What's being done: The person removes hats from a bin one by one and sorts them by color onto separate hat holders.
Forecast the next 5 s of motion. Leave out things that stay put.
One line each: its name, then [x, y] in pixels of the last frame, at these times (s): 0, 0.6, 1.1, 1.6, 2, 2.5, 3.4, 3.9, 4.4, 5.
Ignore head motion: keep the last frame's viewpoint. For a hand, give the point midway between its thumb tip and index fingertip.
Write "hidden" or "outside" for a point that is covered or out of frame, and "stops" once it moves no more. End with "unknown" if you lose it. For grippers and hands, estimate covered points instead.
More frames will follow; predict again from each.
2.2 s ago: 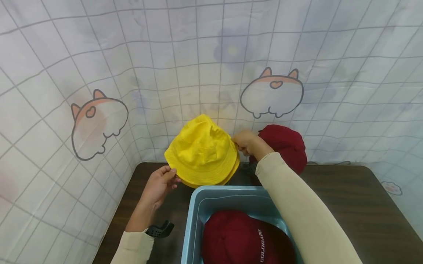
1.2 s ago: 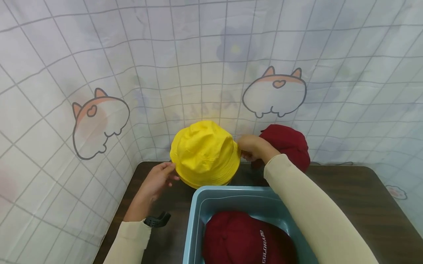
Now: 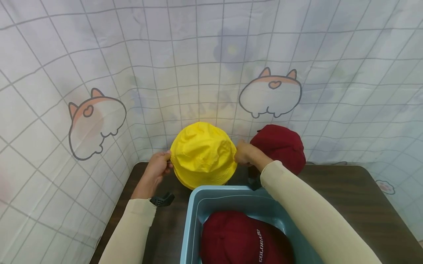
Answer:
maroon Colorado baseball cap: [243, 238] [243, 238] [243, 238] [243, 238] [233, 244] [233, 243] [232, 243] [230, 240] [232, 231] [246, 191]
left hand: [173, 154] [168, 155] [188, 177] [197, 188] [199, 198] [198, 206] stops
right hand: [237, 151] [238, 146] [238, 169] [231, 198] [222, 221] [219, 234] [225, 242] [233, 228] [244, 212] [273, 174]

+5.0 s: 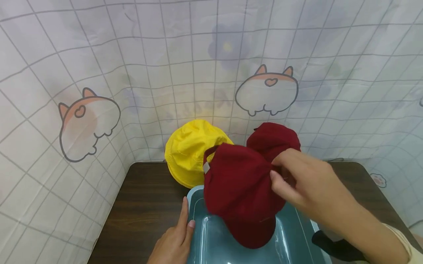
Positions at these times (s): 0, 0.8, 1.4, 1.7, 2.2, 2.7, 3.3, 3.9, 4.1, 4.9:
maroon Colorado baseball cap: [243, 191] [276, 111] [280, 130] [279, 142] [276, 150] [274, 151] [277, 150] [277, 151] [277, 152] hidden
left hand: [194, 204] [193, 205] [194, 205] [194, 205] [193, 205] [193, 203] [234, 144] [254, 125] [255, 131] unknown
right hand: [270, 172] [307, 95] [298, 106] [293, 115] [289, 131] [284, 141] [307, 144] [293, 173] [290, 175] unknown

